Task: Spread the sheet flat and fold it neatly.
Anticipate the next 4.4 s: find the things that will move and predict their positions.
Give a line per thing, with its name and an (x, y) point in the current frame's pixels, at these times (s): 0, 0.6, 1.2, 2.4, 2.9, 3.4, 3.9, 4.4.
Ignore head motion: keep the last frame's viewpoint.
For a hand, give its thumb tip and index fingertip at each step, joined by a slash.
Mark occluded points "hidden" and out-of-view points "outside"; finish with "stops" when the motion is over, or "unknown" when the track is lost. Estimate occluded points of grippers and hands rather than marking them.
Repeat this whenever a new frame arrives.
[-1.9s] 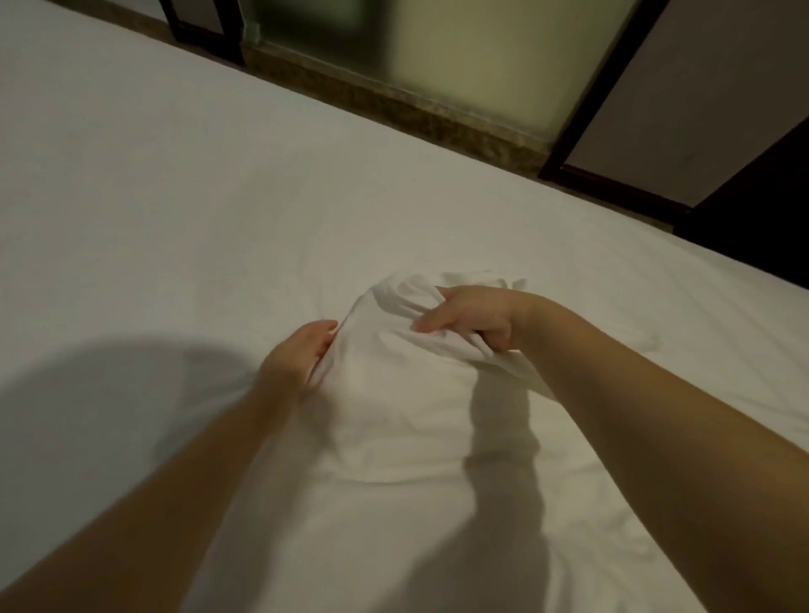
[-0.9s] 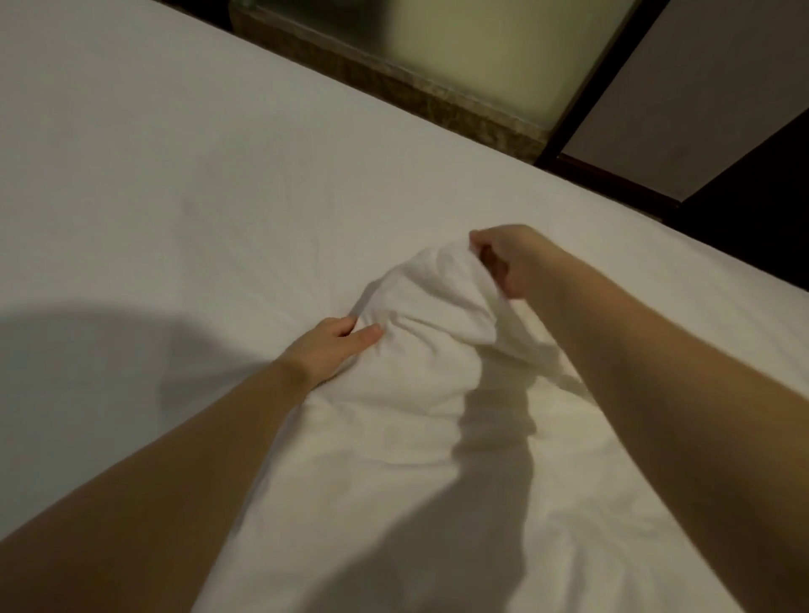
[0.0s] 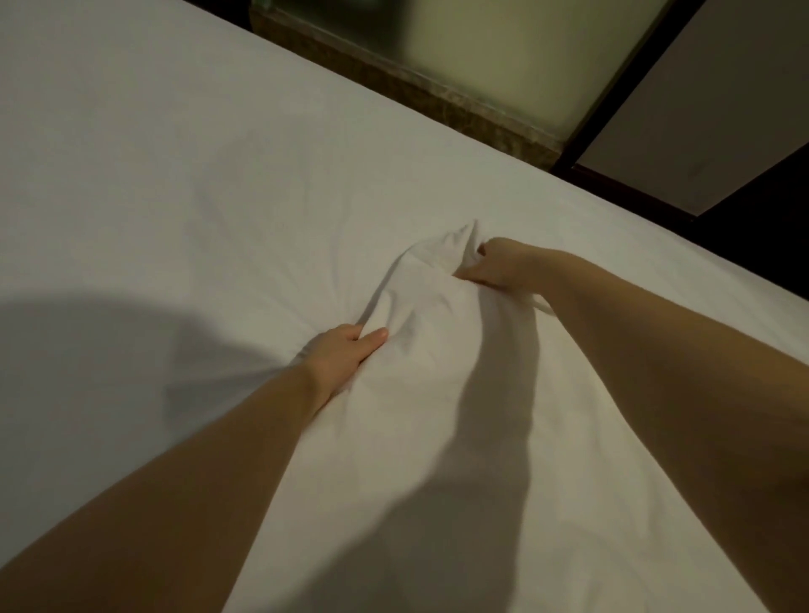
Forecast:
white bed sheet: (480, 468) (446, 472) (490, 479) (615, 554) (614, 546) (612, 531) (611, 524) outside
left hand: (388, 330)/(382, 340) (370, 320)/(372, 324) (375, 321)/(372, 328) (555, 389)/(551, 354) (555, 390)/(554, 352) (556, 389)/(557, 352) (550, 392)/(560, 356) (550, 474)/(530, 427)
right hand: (453, 271)/(475, 260) (405, 246)/(417, 215) (569, 257)/(564, 264) (693, 439)/(691, 420) (720, 406)/(718, 406) (718, 371)/(707, 373) (703, 362)/(712, 334) outside/(767, 582)

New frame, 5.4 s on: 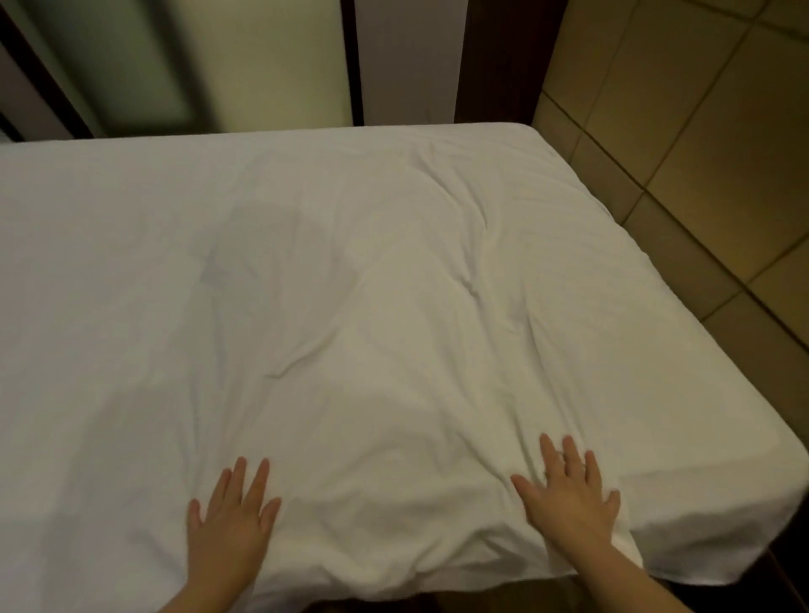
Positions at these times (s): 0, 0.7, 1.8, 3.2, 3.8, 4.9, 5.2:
white bed sheet: (398, 367) (355, 391) (349, 384) outside (321, 388) (372, 304) (365, 296)
left hand: (276, 500)/(264, 479) (141, 567)/(57, 593) (143, 607)/(159, 592) outside (47, 335)/(41, 306) (308, 261)/(303, 248) (307, 229)/(305, 218)
right hand: (516, 467)/(549, 433) (561, 559)/(584, 547) (537, 563)/(560, 543) unknown

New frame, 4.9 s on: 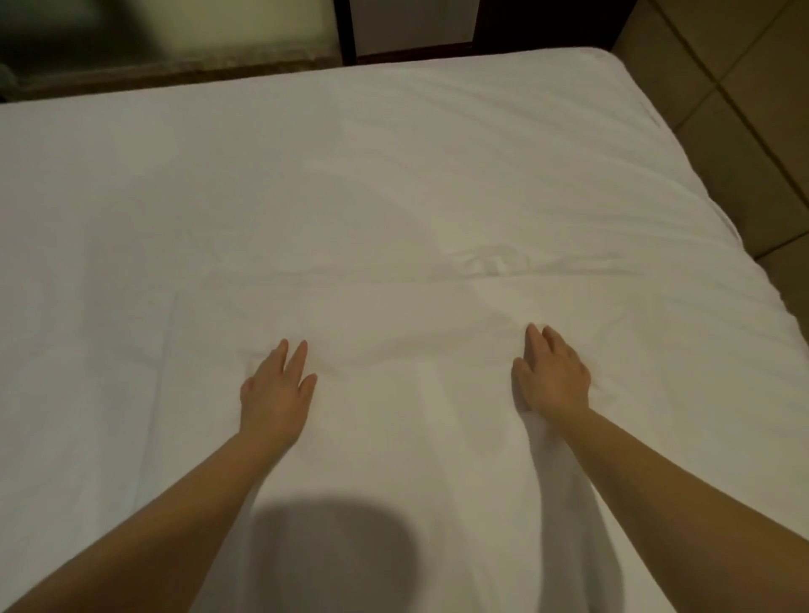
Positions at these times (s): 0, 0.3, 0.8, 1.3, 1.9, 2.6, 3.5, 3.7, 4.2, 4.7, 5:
white bed sheet: (411, 442) (397, 414) (405, 396) (443, 441) (425, 519) outside hidden hidden hidden hidden hidden
left hand: (309, 370)/(298, 339) (300, 304)/(294, 278) (313, 289)/(301, 260) (343, 465)/(333, 463) outside outside unknown
right hand: (521, 354)/(534, 323) (493, 290)/(496, 273) (502, 274)/(513, 246) (573, 455)/(586, 419) outside outside unknown

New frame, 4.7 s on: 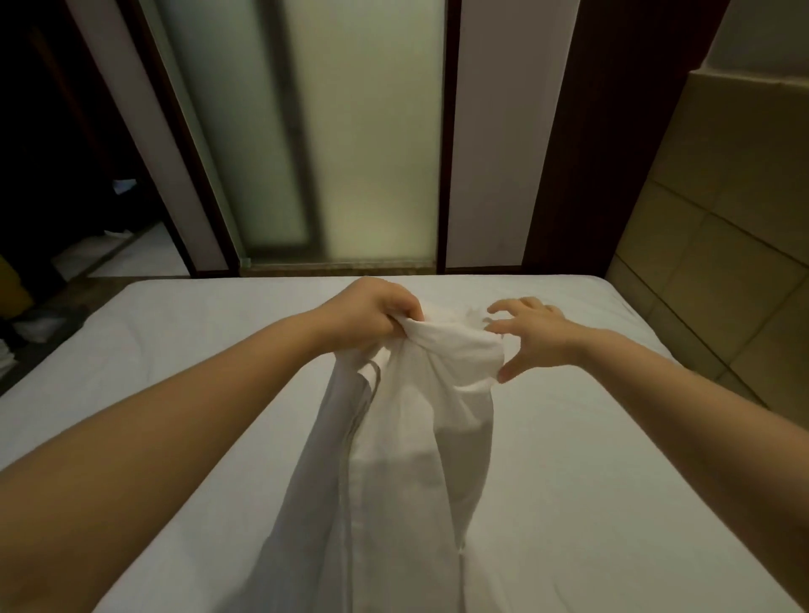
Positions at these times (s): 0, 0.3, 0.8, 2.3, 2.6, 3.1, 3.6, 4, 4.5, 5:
white bed sheet: (411, 461) (387, 417) (399, 341) (419, 387) (444, 356) (453, 244) (433, 450) (454, 562) (457, 505) (451, 489)
left hand: (399, 330)/(419, 331) (343, 291)/(360, 283) (305, 287)/(311, 288) (354, 263)/(349, 263) (387, 269)/(379, 266) (383, 225)/(382, 216) (355, 489)/(361, 486) outside (384, 458)/(385, 454) (394, 420)/(394, 425)
right hand: (489, 376)/(473, 336) (500, 320)/(506, 303) (467, 252)/(481, 249) (539, 248)/(548, 267) (535, 258)/(547, 273) (557, 216)/(560, 224) (556, 514)/(559, 520) outside (568, 476)/(572, 490) (524, 433)/(528, 440)

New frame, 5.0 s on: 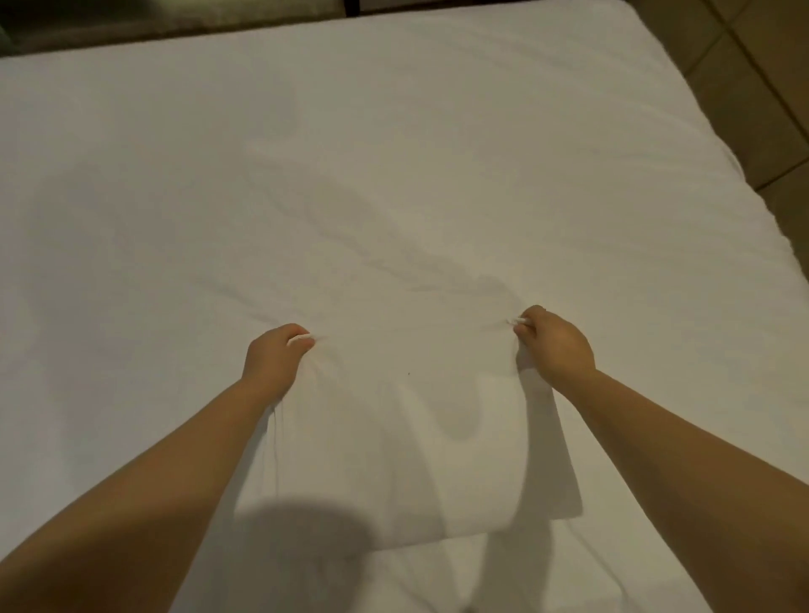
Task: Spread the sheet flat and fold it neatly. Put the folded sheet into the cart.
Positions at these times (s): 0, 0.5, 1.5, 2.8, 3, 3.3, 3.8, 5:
white bed sheet: (417, 430) (414, 439) hidden hidden hidden hidden hidden outside
left hand: (308, 336)/(309, 344) (324, 381)/(298, 390) unknown
right hand: (523, 321)/(526, 326) (497, 366)/(496, 376) unknown

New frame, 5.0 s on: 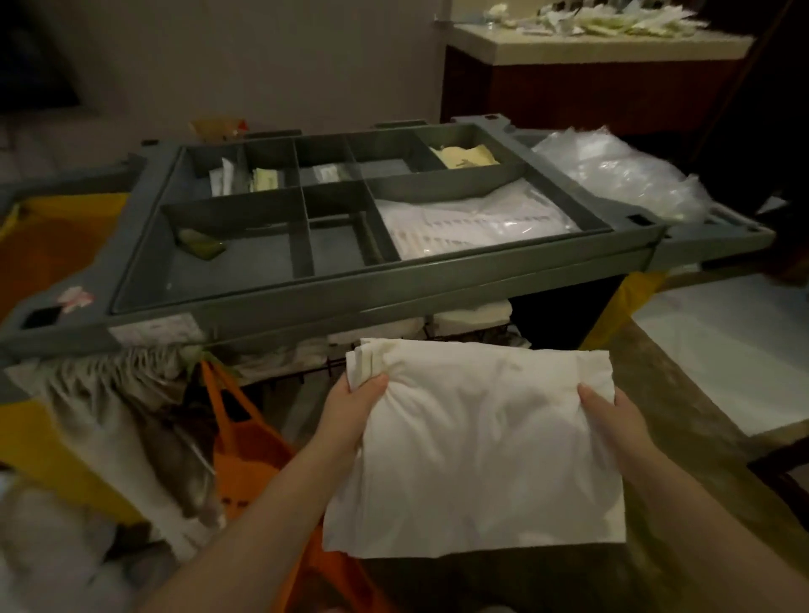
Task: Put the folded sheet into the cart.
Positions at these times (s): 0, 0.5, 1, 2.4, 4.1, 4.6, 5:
white bed sheet: (480, 449) (481, 485) (505, 506) (506, 475) hidden hidden hidden
left hand: (390, 373)/(384, 361) (448, 446)/(442, 424) (479, 452)/(467, 434) (499, 522)/(547, 557) unknown
right hand: (579, 382)/(585, 381) (549, 452)/(554, 453) (527, 533)/(482, 537) (531, 457)/(519, 442) unknown

